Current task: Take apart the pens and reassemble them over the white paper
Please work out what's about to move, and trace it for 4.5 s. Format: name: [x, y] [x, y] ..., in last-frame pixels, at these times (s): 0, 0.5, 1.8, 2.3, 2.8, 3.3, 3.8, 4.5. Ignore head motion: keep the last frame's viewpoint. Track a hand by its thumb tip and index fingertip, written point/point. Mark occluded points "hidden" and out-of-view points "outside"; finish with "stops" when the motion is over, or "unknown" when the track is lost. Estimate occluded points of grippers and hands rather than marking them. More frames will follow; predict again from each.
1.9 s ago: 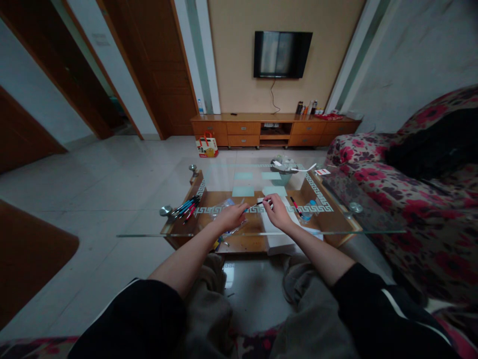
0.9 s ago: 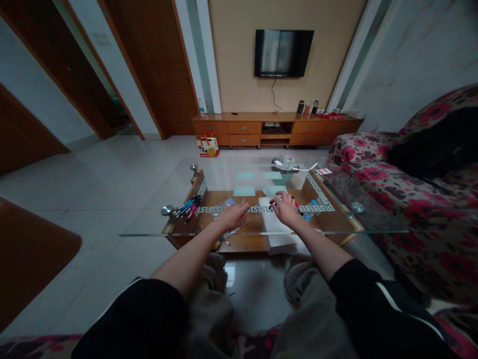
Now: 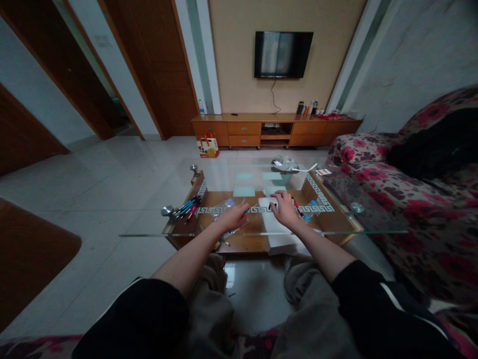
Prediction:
right hand: [272, 204]/[270, 197] [252, 219]/[250, 203] [256, 212]/[253, 212] [259, 211]/[257, 212] [266, 213]/[263, 209] [265, 216]/[264, 214] [270, 216]/[270, 216] [270, 216]/[270, 216]

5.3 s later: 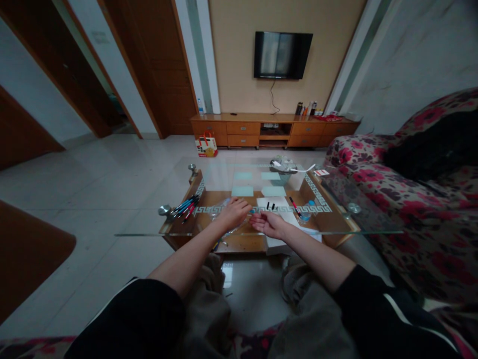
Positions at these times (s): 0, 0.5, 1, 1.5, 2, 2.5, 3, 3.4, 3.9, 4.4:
left hand: [247, 213]/[250, 212] [253, 214]/[254, 216] [245, 213]/[248, 212] [240, 215]/[243, 214] [241, 216]/[242, 215] [237, 215]/[241, 214] [238, 214]/[243, 213] [239, 216]/[242, 212] [232, 218]/[237, 211] [237, 218]/[243, 213]
right hand: [260, 212]/[256, 215] [257, 217]/[255, 216] [260, 218]/[257, 212] [258, 219]/[261, 212] [258, 219]/[261, 218] [262, 222]/[259, 220] [264, 221]/[260, 219] [274, 202]/[270, 199] [273, 212]/[271, 212] [271, 217]/[269, 215]

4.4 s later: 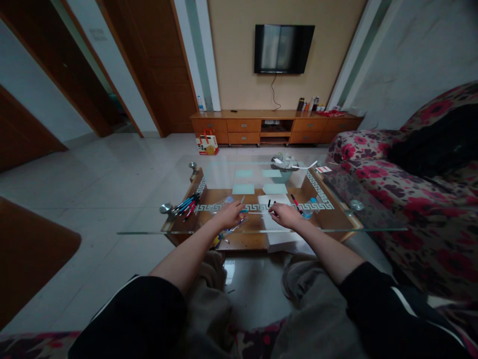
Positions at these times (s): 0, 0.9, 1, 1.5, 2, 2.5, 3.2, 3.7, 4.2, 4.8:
left hand: [238, 215]/[244, 211] [241, 213]/[244, 213] [242, 214]/[244, 213] [242, 214]/[243, 214] [240, 211]/[244, 210] [241, 211]/[244, 209] [246, 214]/[250, 211] [248, 213]/[251, 211] [250, 214]/[255, 211] [246, 215]/[248, 212]
right hand: [272, 214]/[270, 213] [271, 214]/[271, 214] [271, 214]/[271, 214] [271, 213]/[272, 214] [269, 211]/[270, 211] [269, 211]/[270, 211] stops

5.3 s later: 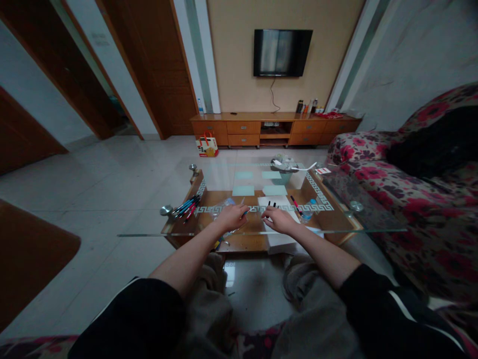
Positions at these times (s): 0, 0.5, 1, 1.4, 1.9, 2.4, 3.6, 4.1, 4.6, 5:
blue and black pen: [244, 214] [244, 214] [244, 216] [242, 217] [246, 219] [248, 221] stops
left hand: [247, 217]/[248, 214] [247, 217]/[247, 215] [250, 205]/[249, 207] [249, 201]/[251, 205] [253, 201]/[254, 208] [254, 202]/[256, 209] [259, 209]/[259, 216] stops
right hand: [265, 220]/[263, 219] [265, 220]/[264, 220] [266, 219]/[265, 220] [261, 212]/[260, 212] [257, 210]/[256, 209] [256, 212]/[253, 210] [262, 203]/[262, 206] [270, 196]/[269, 199] [269, 197]/[267, 200] [260, 204]/[261, 207]

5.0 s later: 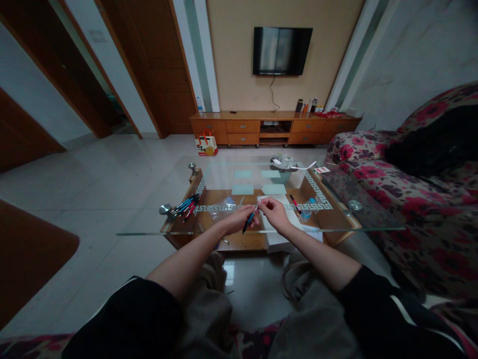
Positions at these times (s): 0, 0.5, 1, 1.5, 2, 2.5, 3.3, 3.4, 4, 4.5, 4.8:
blue and black pen: [249, 220] [251, 220] [253, 214] [253, 211] [253, 211] [253, 212] [251, 219] [251, 219] [248, 225] [244, 223] [242, 219]
left hand: [257, 208]/[258, 213] [261, 221]/[259, 223] [259, 215]/[261, 216] [258, 213]/[261, 212] [258, 214]/[261, 214] [258, 215]/[260, 215] [260, 214]/[263, 212] [261, 215]/[264, 214] [259, 218]/[263, 209] [256, 206]/[260, 210] [250, 200]/[253, 204]
right hand: [259, 203]/[260, 206] [258, 205]/[259, 209] [258, 204]/[259, 210] [259, 204]/[260, 208] [259, 204]/[259, 209] [260, 203]/[261, 209] [258, 204]/[260, 210] [258, 205]/[260, 210] [256, 210]/[256, 217] [252, 214]/[252, 218] [285, 191]/[281, 188]

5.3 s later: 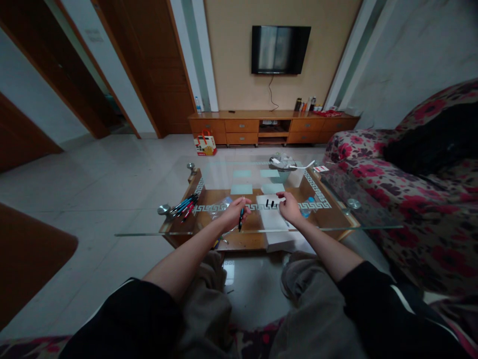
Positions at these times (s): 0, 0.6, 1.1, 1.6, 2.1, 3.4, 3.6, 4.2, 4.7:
left hand: [247, 199]/[250, 203] [247, 201]/[249, 204] [248, 207]/[250, 204] [249, 210]/[252, 205] [250, 212]/[254, 210] [253, 219]/[258, 217] [254, 219]/[258, 216] [256, 221]/[259, 218] [257, 214]/[253, 214]
right hand: [283, 203]/[278, 195] [262, 210]/[258, 208] [261, 213]/[259, 214] [262, 214]/[260, 217] [262, 215]/[258, 215] [260, 206]/[256, 202] [259, 206]/[255, 202] [255, 209]/[253, 204] [253, 210]/[254, 204]

